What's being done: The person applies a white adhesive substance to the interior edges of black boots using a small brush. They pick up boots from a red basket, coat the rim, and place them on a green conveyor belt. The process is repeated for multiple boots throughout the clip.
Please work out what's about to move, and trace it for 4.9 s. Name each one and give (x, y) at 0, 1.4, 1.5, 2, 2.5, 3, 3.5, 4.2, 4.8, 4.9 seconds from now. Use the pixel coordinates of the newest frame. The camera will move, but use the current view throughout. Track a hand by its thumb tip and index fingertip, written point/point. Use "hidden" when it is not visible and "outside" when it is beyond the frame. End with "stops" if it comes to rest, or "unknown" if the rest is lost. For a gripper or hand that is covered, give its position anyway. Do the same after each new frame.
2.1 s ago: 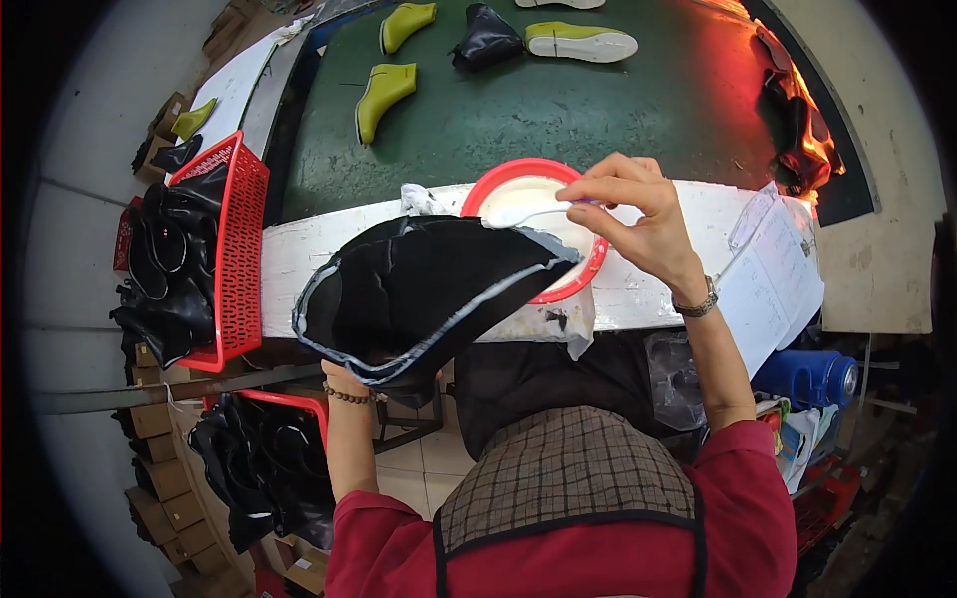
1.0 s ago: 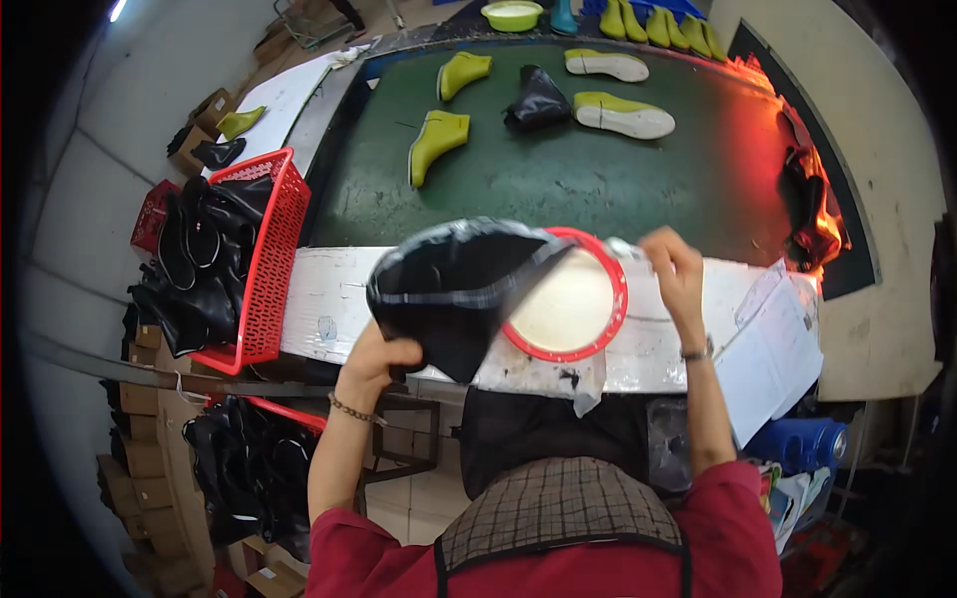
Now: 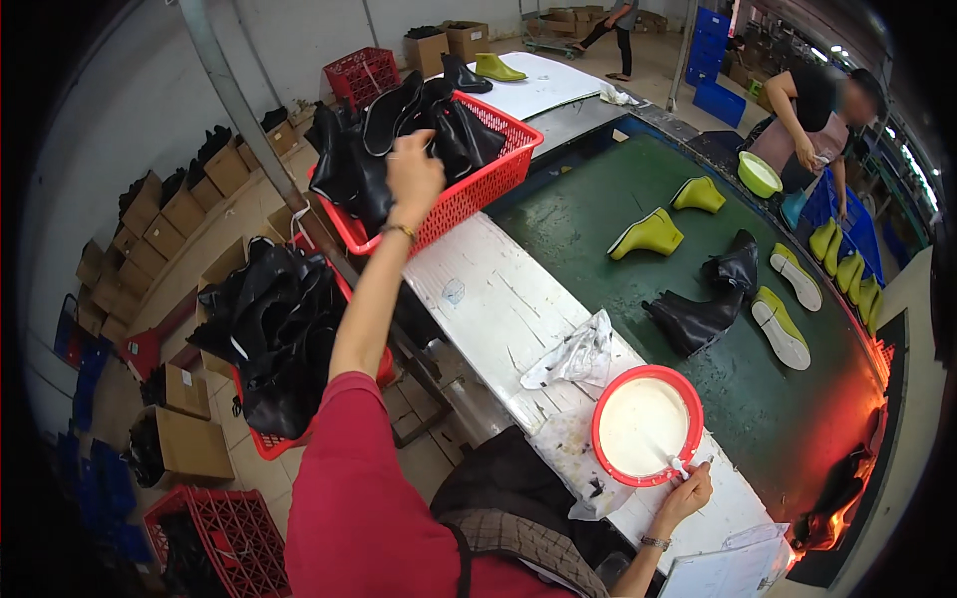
black boot upper: (423, 132) (520, 318) (521, 321) (533, 382) (552, 413) (529, 438) (539, 336) (569, 370) (557, 445) (553, 441)
white and purple toothbrush: (676, 465) (672, 460) (672, 461) (681, 453) (667, 441) (650, 418) (671, 457) (681, 472) stops
left hand: (430, 156)/(429, 131) (563, 321)/(562, 249) (558, 344)/(558, 263) (554, 387)/(559, 366) (588, 418)/(601, 395) (565, 451)/(591, 429) (538, 385)/(551, 295) (512, 403)/(565, 356) (487, 473)/(531, 429) (502, 452)/(528, 430)
right hand: (704, 466)/(681, 474) (686, 471)/(693, 468) (684, 470)/(693, 467) (685, 474)/(692, 465) (676, 459)/(687, 446) (670, 434)/(674, 423) (684, 470)/(689, 468) (692, 479)/(705, 467) (672, 436)/(666, 413) (669, 437)/(667, 417)

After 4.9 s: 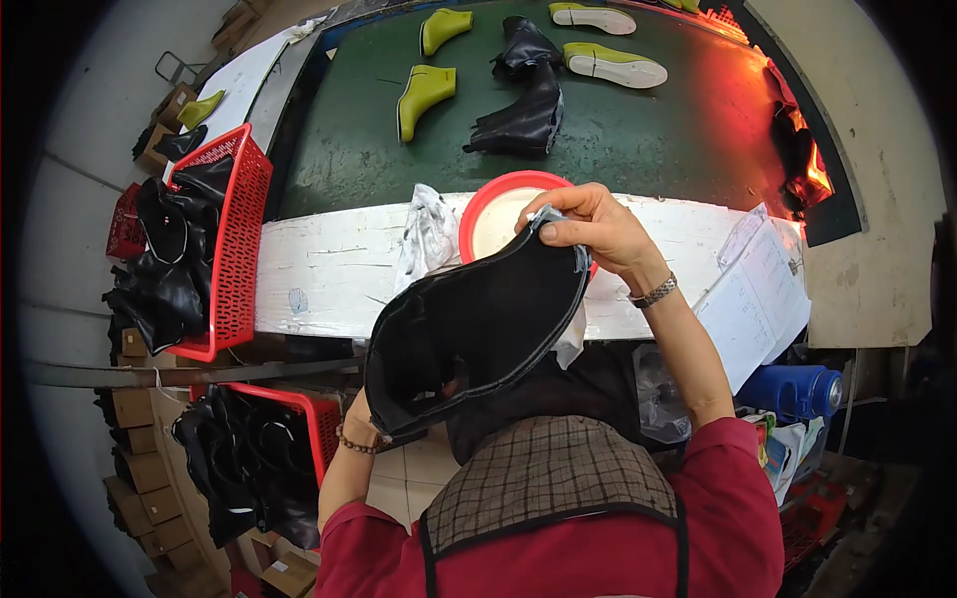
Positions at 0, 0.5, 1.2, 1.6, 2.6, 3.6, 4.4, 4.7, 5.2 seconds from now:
black boot upper: (473, 329) (392, 272) (446, 249) (493, 278) (418, 185) (398, 259) (440, 309) (471, 322) (405, 275)
white and purple toothbrush: (616, 252) (620, 255) (608, 230) (576, 186) (548, 268) (585, 243) (540, 227) (524, 232) (597, 179)
left hand: (432, 385)/(445, 342) (406, 371)/(367, 306) (429, 317)/(395, 247) (469, 365)/(432, 274) (454, 273)/(359, 258) (374, 348)/(380, 284) (369, 376)/(402, 309) (391, 393)/(431, 332) (375, 361)/(389, 296)
right hand: (545, 235)/(526, 221) (648, 211)/(633, 193) (617, 252)/(612, 232) (593, 202)/(593, 189) (579, 270)/(580, 246) (603, 245)/(608, 240) (567, 226)/(562, 213) (552, 228)/(545, 215) (611, 159)/(608, 174)

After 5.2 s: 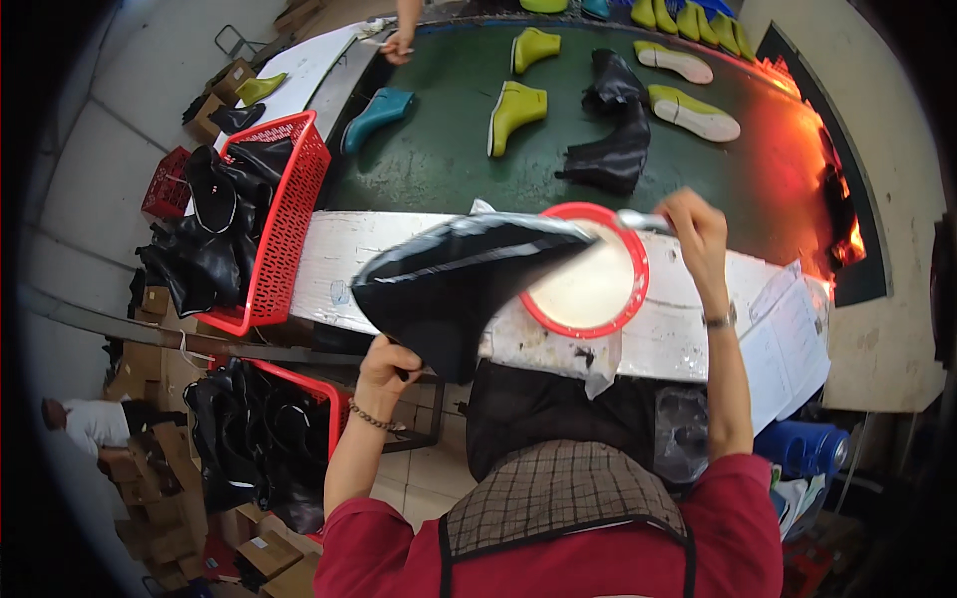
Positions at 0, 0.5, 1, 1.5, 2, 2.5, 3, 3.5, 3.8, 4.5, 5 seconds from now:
black boot upper: (456, 289) (444, 137) (467, 137) stops
white and purple toothbrush: (649, 221) (645, 288) (650, 292) (656, 279) (655, 277) (652, 281) (649, 285) (643, 286) (643, 287) (648, 290) (655, 283)
left hand: (415, 367)/(437, 306) (421, 174)/(420, 148) (410, 216)/(388, 193) (411, 214)/(399, 203) (370, 218)/(373, 210) (396, 216)/(383, 205) (448, 270)/(418, 246) (410, 243)/(405, 235) (408, 241)/(402, 237) (403, 279)/(375, 262) (428, 255)/(380, 241)
right hand: (665, 204)/(659, 218) (671, 264)/(654, 277) (682, 267)/(658, 265) (701, 260)/(683, 248) (699, 260)/(681, 248) (694, 262)/(676, 255) (690, 263)/(671, 258) stops

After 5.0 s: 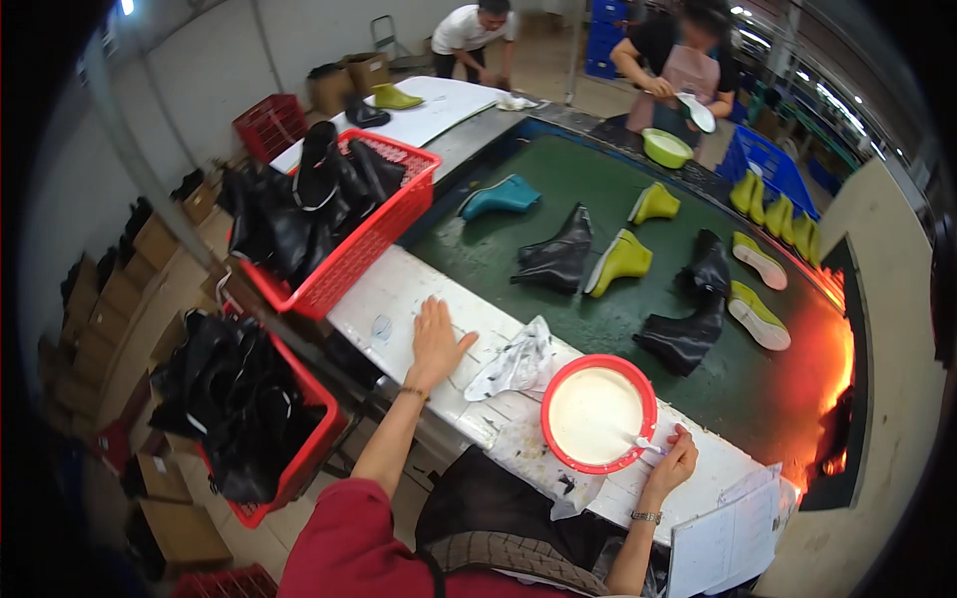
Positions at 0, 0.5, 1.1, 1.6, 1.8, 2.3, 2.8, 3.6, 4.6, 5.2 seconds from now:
black boot upper: (317, 167) (317, 167) (300, 141) (346, 202) (389, 289) (427, 318) (501, 418) (516, 444) (464, 345) (580, 409)
white and purple toothbrush: (650, 446) (653, 445) (655, 446) (655, 440) (651, 439) (644, 422) (641, 428) (621, 414) (641, 443) (663, 403)
left hand: (473, 336)/(439, 302) (384, 266)/(376, 245) (279, 163)/(284, 168) (280, 156)/(289, 169) (385, 222)/(368, 224) (424, 307)/(419, 275) (490, 399)/(486, 392) (514, 413)/(519, 400) (429, 387)/(439, 329) (509, 456)/(530, 398)
right hand: (686, 435)/(672, 435) (689, 435)/(674, 433) (691, 437)/(676, 435) (688, 433)/(673, 433) (681, 430)/(666, 429) (657, 440)/(660, 430) (655, 443)/(659, 435) (637, 426)/(641, 415) (653, 455)/(659, 446) (669, 421)/(675, 411)

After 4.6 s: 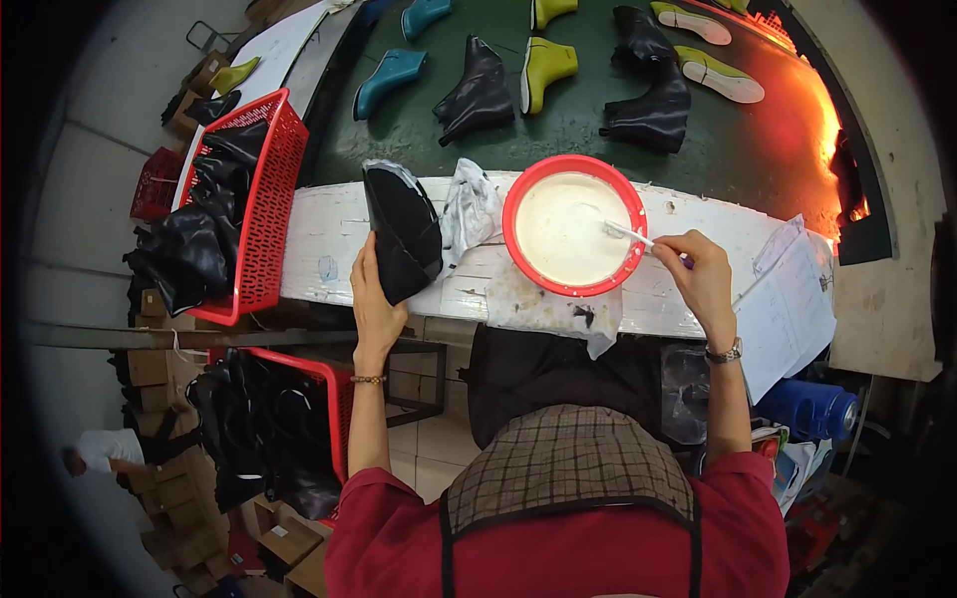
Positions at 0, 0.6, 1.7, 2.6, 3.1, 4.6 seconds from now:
black boot upper: (402, 233) (555, 227) (487, 214) (555, 304) (565, 286) (360, 221)
white and purple toothbrush: (640, 239) (639, 183) (635, 231) (585, 208) (574, 166) (638, 230)
left hand: (399, 294)/(370, 233) (502, 320)/(476, 247) (417, 266)/(405, 218) (472, 328)/(488, 292) (445, 343)/(438, 348) (381, 271)/(382, 260)
right hand: (660, 247)/(662, 235) (656, 201)/(658, 188) (657, 233)/(660, 228) (609, 211)/(610, 197) (555, 188)/(549, 170) (661, 233)/(657, 225)

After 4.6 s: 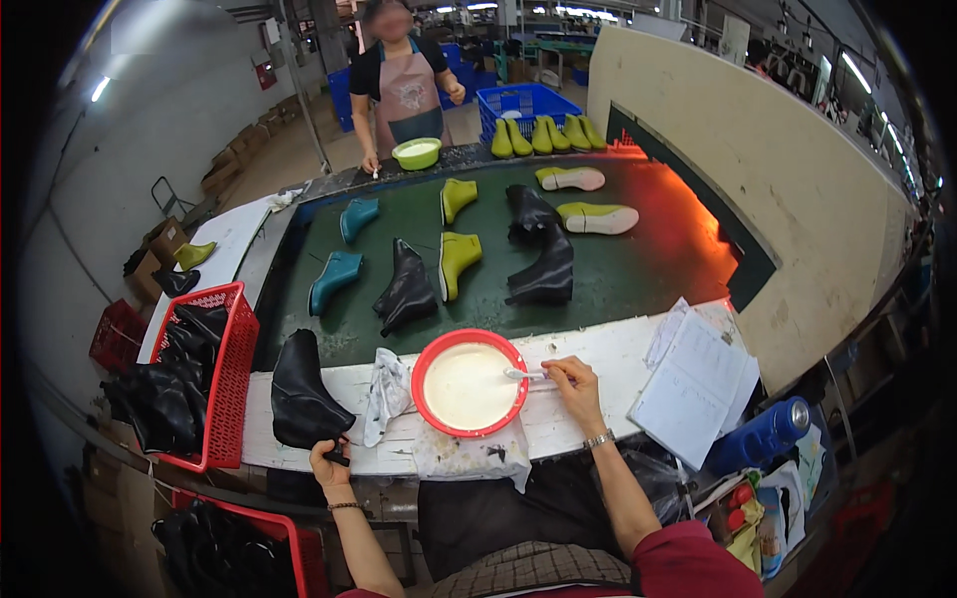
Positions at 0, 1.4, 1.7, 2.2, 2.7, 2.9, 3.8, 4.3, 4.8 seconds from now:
black boot upper: (307, 396) (304, 393) (310, 400) (309, 400) (328, 302) (350, 246) (399, 215) stops
white and purple toothbrush: (531, 374) (533, 383) (535, 383) (535, 378) (544, 375) (539, 380) (537, 372) (457, 397) (424, 420)
left hand: (328, 443)/(328, 435) (321, 443)/(327, 432) (331, 454)/(328, 438) (332, 454)/(329, 436) (336, 356)/(339, 350) (354, 284)/(354, 283) (388, 293)/(390, 280) (476, 416)/(473, 381) (426, 424)/(436, 401)
right hand: (551, 370)/(546, 364) (550, 381)/(547, 377) (553, 381)/(550, 377) (554, 373)/(551, 374) (559, 373)/(558, 376) (556, 376)/(558, 378) (559, 368)/(558, 375) (480, 397)/(479, 404) (477, 405)/(482, 411)

